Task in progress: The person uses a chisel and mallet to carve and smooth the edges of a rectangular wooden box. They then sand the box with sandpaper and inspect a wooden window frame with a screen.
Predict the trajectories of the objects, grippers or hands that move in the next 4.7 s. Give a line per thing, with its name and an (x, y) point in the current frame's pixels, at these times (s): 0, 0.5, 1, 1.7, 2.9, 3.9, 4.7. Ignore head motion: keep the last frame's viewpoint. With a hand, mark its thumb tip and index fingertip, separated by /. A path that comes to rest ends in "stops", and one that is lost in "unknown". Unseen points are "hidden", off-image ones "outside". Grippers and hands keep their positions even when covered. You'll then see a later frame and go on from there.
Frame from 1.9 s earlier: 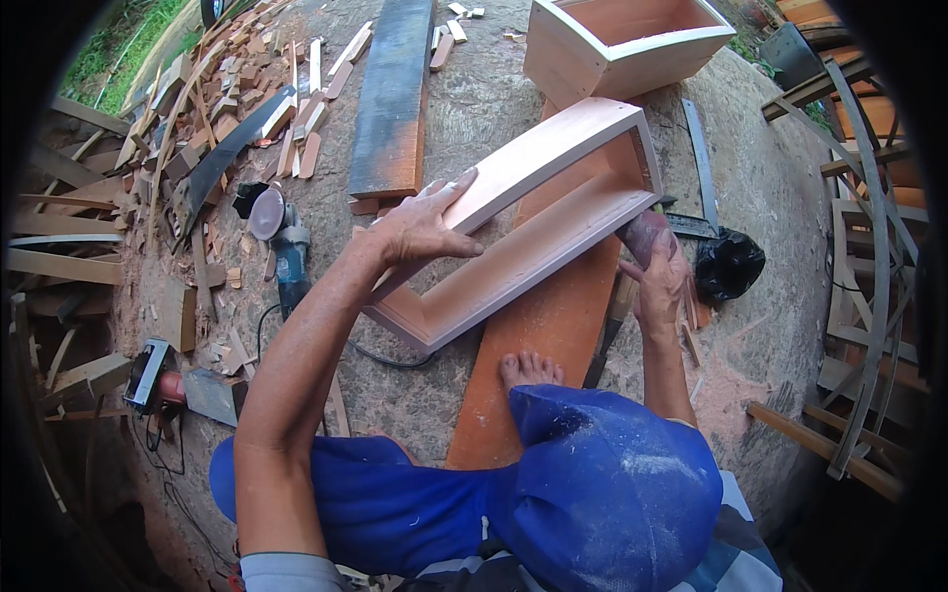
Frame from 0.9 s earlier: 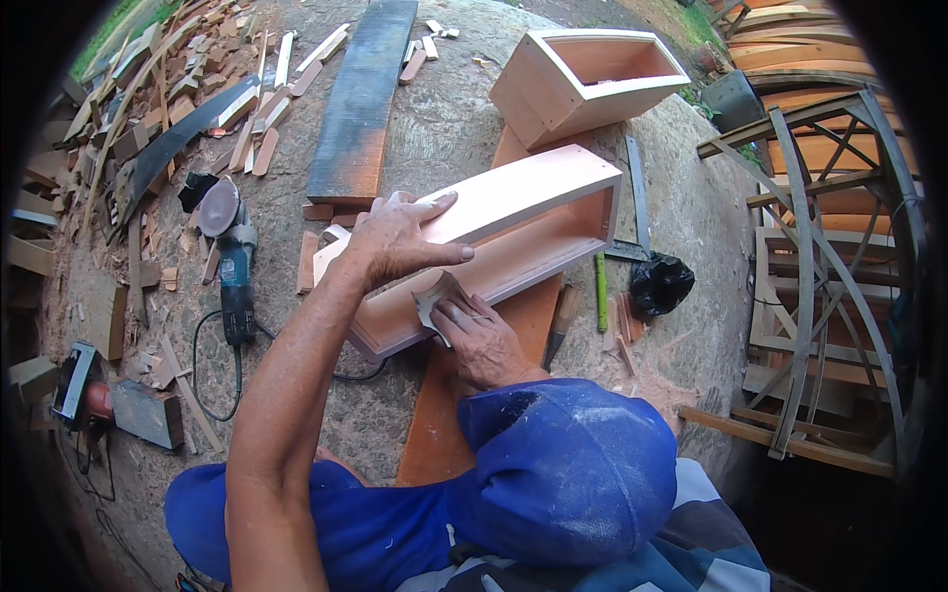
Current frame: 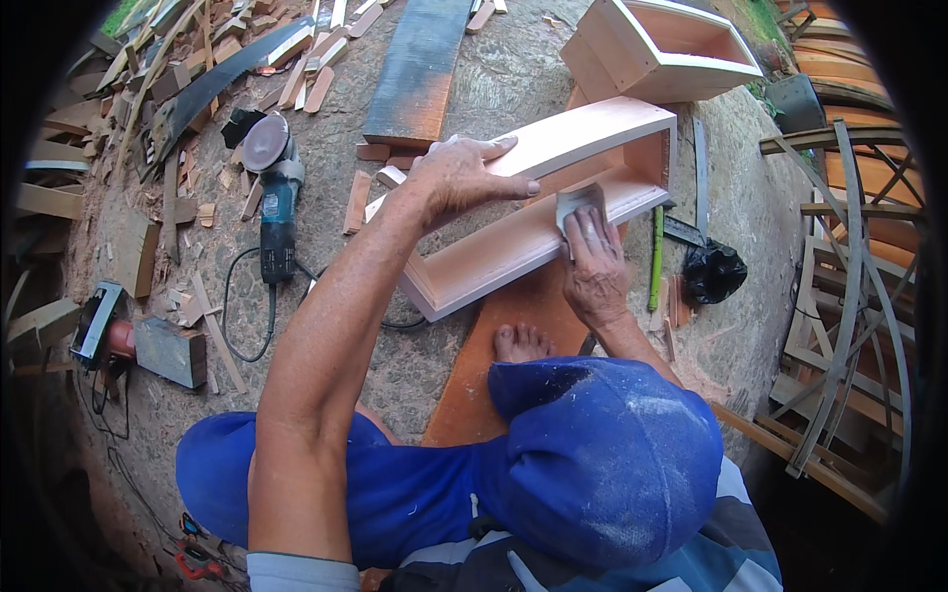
open rectangular wooden box frame: (526, 207) (534, 204) (537, 209) (522, 198) (523, 220) (477, 228) (463, 241)
piece of sandpaper: (581, 209) (483, 252) (649, 200) (531, 238) (629, 202) (669, 238) (664, 255)
left hand: (531, 202)/(494, 152) (520, 202)/(497, 142) (535, 219)/(514, 153) (521, 190)/(496, 140) (474, 192)/(478, 168) (559, 253)/(571, 213) (557, 327)/(585, 286)
right hand: (526, 273)/(526, 244) (513, 281)/(496, 250) (610, 219)/(612, 200) (572, 239)/(544, 231) (605, 241)/(617, 210) (665, 261)/(661, 249) (669, 272)/(661, 252)

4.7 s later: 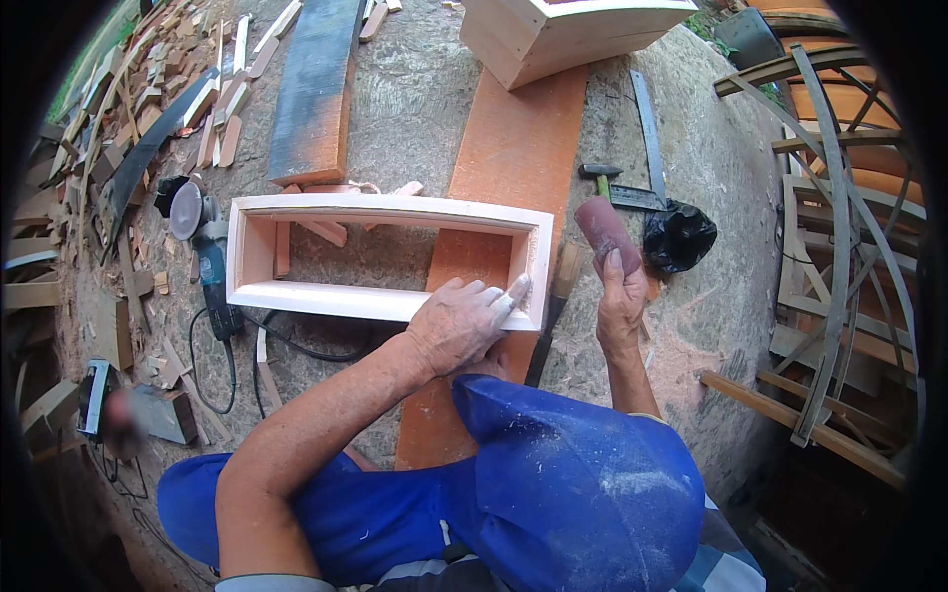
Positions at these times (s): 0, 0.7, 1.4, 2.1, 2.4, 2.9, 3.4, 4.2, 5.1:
piece of sandpaper: (607, 234) (597, 251) (582, 244) stops
wide chisel with wooden handle: (557, 303) (557, 303) (556, 291) (625, 234) (587, 173) (532, 187) (504, 181) (523, 166) (612, 249)
left hand: (498, 334)/(521, 285) (264, 304)/(290, 278) (313, 251)/(282, 236) (443, 244)/(434, 195) (443, 236)/(436, 189) (441, 240)/(439, 190) (434, 239)/(436, 195) stops
right hand: (615, 252)/(605, 230) (576, 282)/(604, 249) (546, 318)/(553, 312) (636, 238)/(644, 210) (614, 212)/(591, 191) (583, 217)/(553, 201) (543, 213)/(528, 237) (559, 193)/(538, 223) (632, 243)/(594, 274)

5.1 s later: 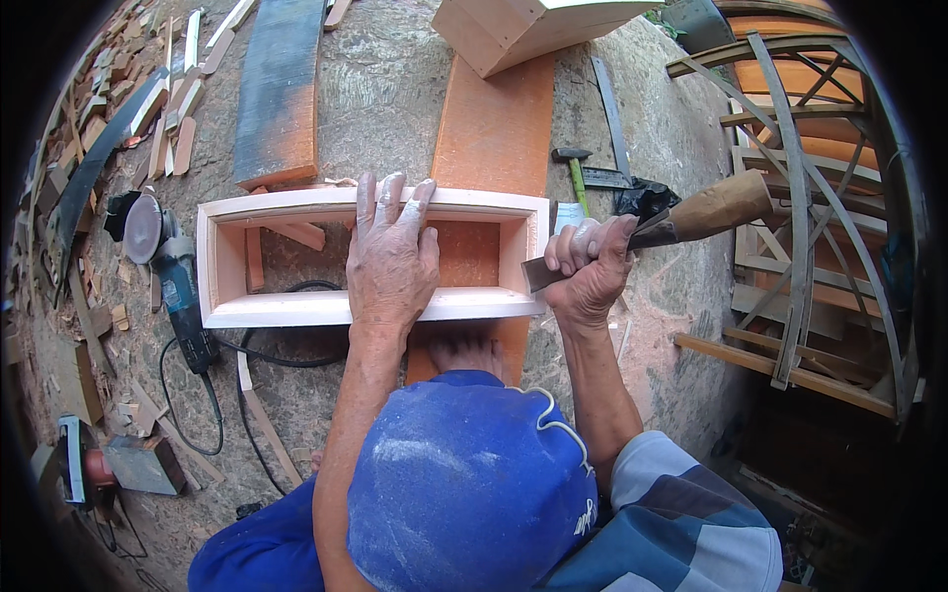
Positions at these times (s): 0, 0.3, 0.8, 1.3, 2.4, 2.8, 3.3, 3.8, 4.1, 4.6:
wide chisel with wooden handle: (652, 232) (656, 247) (656, 262) (651, 278) (643, 293) (673, 269) (613, 170) (634, 194) (620, 197) (601, 193)
right hand: (636, 223)/(598, 254) (635, 224)/(608, 266) (634, 233)/(610, 271) (615, 244)/(594, 275) (598, 247)/(581, 279) (654, 230)/(613, 253) (575, 168)/(557, 211) (594, 182)/(553, 180) (588, 187)/(542, 199) (564, 190)/(530, 210)

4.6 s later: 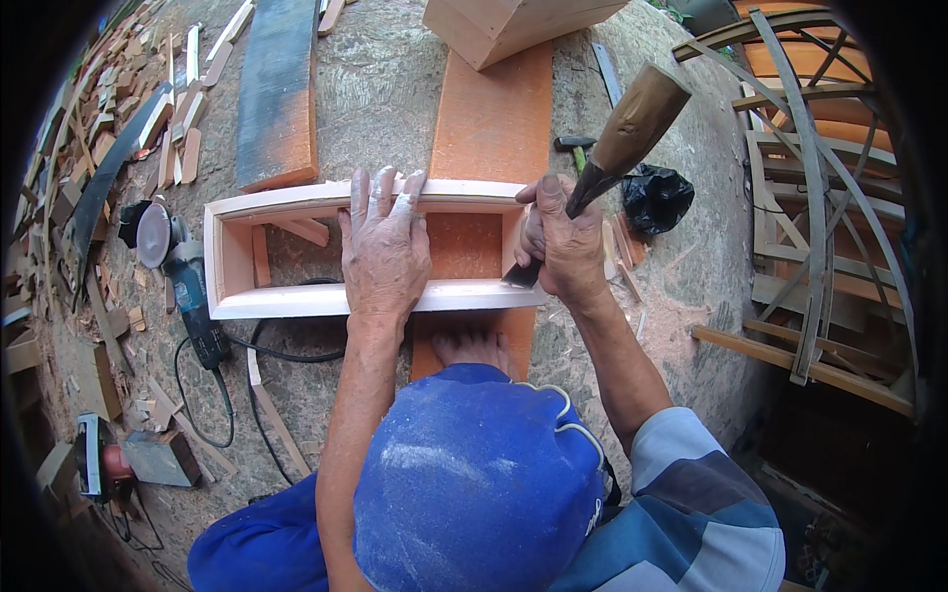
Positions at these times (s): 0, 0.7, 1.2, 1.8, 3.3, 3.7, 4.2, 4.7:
wide chisel with wooden handle: (594, 178) (590, 150) (571, 76) (599, 149) (614, 66) (564, 137) (552, 157) (541, 157)
right hand: (554, 177)/(523, 199) (546, 147)/(526, 178) (523, 74)/(512, 107) (556, 141)/(536, 170) (564, 59)/(547, 94) (513, 143)/(519, 173) (506, 163)/(517, 197) (491, 176)/(502, 201)

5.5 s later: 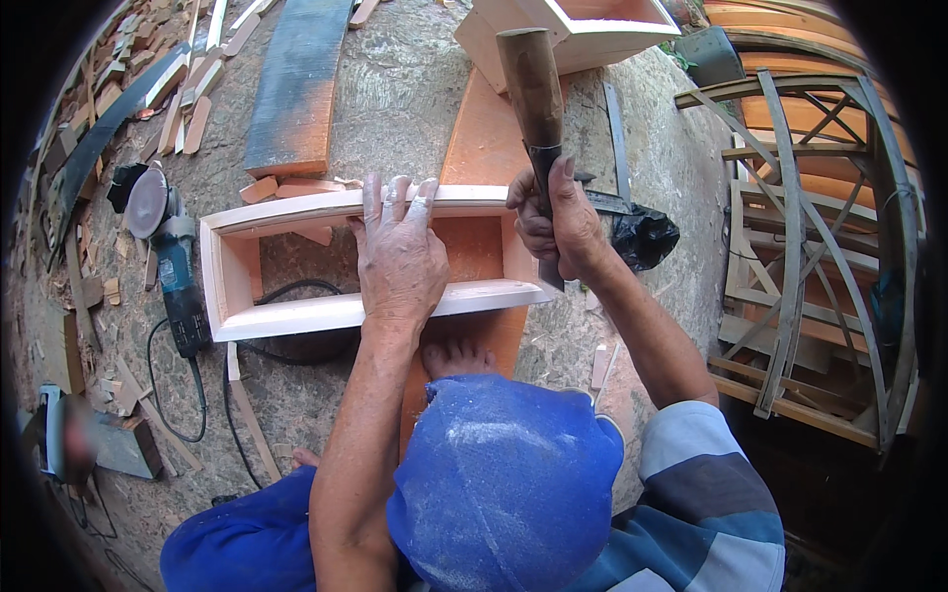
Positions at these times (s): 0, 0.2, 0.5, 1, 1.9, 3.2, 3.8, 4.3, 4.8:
wide chisel with wooden handle: (544, 163) (532, 166) (512, 173) (507, 164) (558, 118) (622, 113) (697, 219) (672, 205) (588, 301)
left hand: (420, 231)/(426, 184) (419, 230)/(427, 185) (419, 231)/(427, 184) (420, 231)/(428, 183) (419, 232)/(428, 184) (416, 232)/(426, 182) (536, 296)/(546, 257) (327, 334)/(350, 293) (245, 311)/(242, 286)
right hand: (564, 154)/(514, 201) (558, 161)/(512, 215) (532, 168)/(504, 223) (532, 161)/(503, 216) (582, 115)/(527, 174) (627, 122)/(560, 140) (697, 208)/(661, 198) (663, 205)/(623, 197) (571, 316)/(573, 320)

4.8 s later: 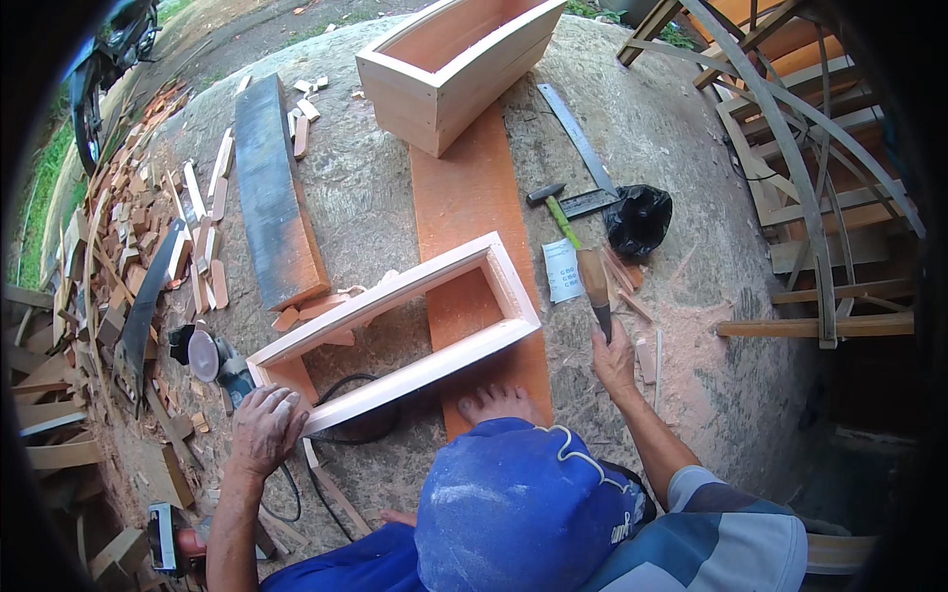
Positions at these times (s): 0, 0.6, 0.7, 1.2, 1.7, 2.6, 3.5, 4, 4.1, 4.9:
wide chisel with wooden handle: (600, 306) (578, 346) stops
left hand: (302, 414)/(294, 397) (294, 402)/(291, 382) (293, 401)/(290, 381) (274, 395)/(272, 375) (390, 401)/(378, 347) (420, 392)/(415, 364) (250, 493)/(229, 468) (256, 490)/(235, 460) (262, 487)/(239, 453) (266, 476)/(242, 446)
right hand: (593, 326)/(600, 327) (581, 358)/(588, 351) (579, 345)/(585, 333) (532, 286)/(529, 272) (524, 201)/(522, 180) (448, 383)/(439, 355) (516, 334)/(513, 296) (473, 391)/(463, 371) (427, 400)/(410, 371) (428, 367)/(417, 345)

